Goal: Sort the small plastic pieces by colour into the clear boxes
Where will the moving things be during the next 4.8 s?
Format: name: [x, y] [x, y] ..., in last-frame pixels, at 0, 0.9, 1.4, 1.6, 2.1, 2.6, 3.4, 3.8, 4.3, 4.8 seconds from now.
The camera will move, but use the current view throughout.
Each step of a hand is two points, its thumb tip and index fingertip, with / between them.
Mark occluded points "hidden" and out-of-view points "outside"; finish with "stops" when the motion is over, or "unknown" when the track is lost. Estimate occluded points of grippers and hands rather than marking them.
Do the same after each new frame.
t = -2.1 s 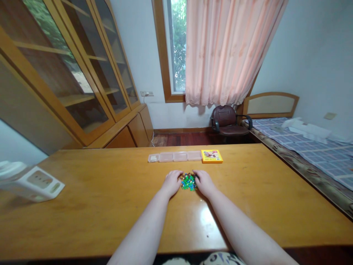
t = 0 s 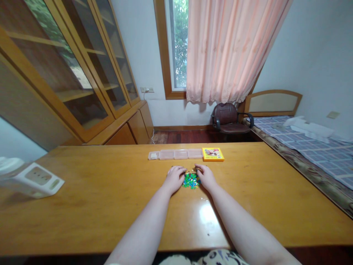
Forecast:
left hand: [184, 175]/[188, 171] [187, 178]/[188, 170] [187, 179]/[189, 173] [185, 177]/[187, 170] [185, 177]/[188, 173] [183, 175]/[186, 173] [181, 176]/[186, 172] [181, 177]/[185, 175] [182, 177]/[186, 167] [179, 179]/[182, 180]
right hand: [198, 171]/[194, 166] [196, 176]/[191, 174] [193, 175]/[192, 170] [196, 173]/[193, 172] [194, 175]/[191, 171] [192, 178]/[188, 173] [191, 178]/[190, 171] [191, 177]/[190, 171] [191, 178]/[190, 170] [190, 180]/[189, 175]

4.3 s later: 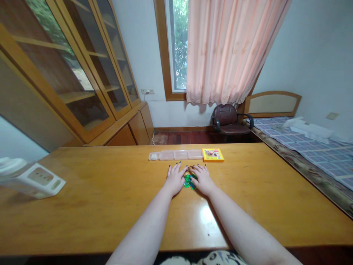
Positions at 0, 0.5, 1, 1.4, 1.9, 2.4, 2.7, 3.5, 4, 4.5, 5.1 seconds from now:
left hand: [182, 177]/[186, 168] [179, 179]/[182, 181] [181, 179]/[186, 175] [182, 180]/[188, 177] [181, 179]/[187, 174] [180, 177]/[183, 168] [183, 178]/[185, 168] [185, 180]/[190, 173] [190, 184]/[195, 176] [185, 179]/[188, 172] [181, 178]/[186, 172]
right hand: [191, 179]/[190, 171] [190, 180]/[189, 176] [188, 183]/[186, 174] [190, 180]/[188, 175] [193, 176]/[190, 171] [195, 173]/[193, 168] [197, 171]/[194, 168] [200, 173]/[196, 171] [201, 174]/[196, 174] [199, 175]/[195, 170] [196, 176]/[191, 173]

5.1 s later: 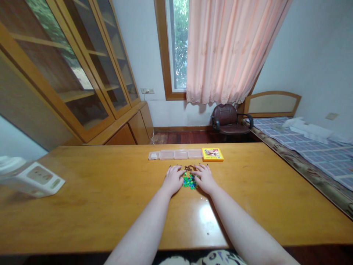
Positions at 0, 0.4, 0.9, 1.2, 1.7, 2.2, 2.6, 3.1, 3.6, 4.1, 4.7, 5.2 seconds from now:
left hand: [181, 177]/[186, 171] [189, 183]/[195, 174] [185, 178]/[189, 176] [187, 180]/[190, 175] [185, 180]/[189, 176] [184, 180]/[189, 178] [184, 180]/[190, 174] [185, 181]/[190, 177] [180, 176]/[185, 172] [182, 179]/[187, 177] [181, 177]/[185, 179] [181, 178]/[187, 176]

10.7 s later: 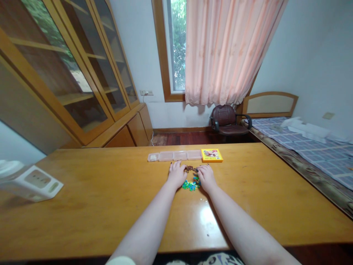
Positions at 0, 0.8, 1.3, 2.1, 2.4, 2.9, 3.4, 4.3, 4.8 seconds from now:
pile of small multicoloured plastic pieces: [191, 185] [189, 184] [189, 184] [188, 184] [182, 182] [183, 182] [184, 183] [190, 184] [192, 183]
left hand: [185, 172]/[186, 167] [177, 172]/[177, 166] [170, 180]/[174, 175] [176, 185]/[184, 180] [173, 183]/[181, 182] [175, 184]/[181, 184] [176, 186]/[183, 186] [182, 184]/[185, 174] [183, 181]/[184, 171]
right hand: [198, 170]/[195, 171] [198, 170]/[195, 172] [200, 170]/[197, 170] [194, 176]/[191, 175] [187, 188]/[183, 184] [187, 186]/[185, 183] [187, 186]/[185, 184] [197, 172]/[194, 171] [202, 169]/[199, 169]

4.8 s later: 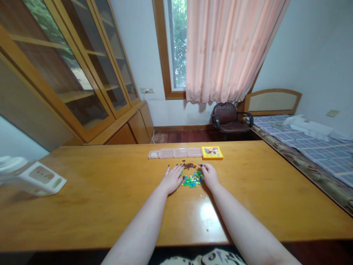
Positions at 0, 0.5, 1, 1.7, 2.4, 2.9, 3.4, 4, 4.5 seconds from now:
left hand: [183, 178]/[185, 168] [188, 186]/[191, 174] [194, 187]/[197, 175] [194, 183]/[195, 174] [192, 183]/[193, 174] [189, 182]/[191, 177] [191, 183]/[192, 175] [189, 183]/[190, 174] [193, 187]/[198, 181]
right hand: [202, 166]/[199, 166] [204, 173]/[197, 172] [206, 171]/[201, 170] [205, 174]/[199, 172] [199, 177]/[195, 175] [204, 179]/[198, 179] [200, 176]/[196, 172] [201, 180]/[200, 184] [201, 175]/[200, 179]

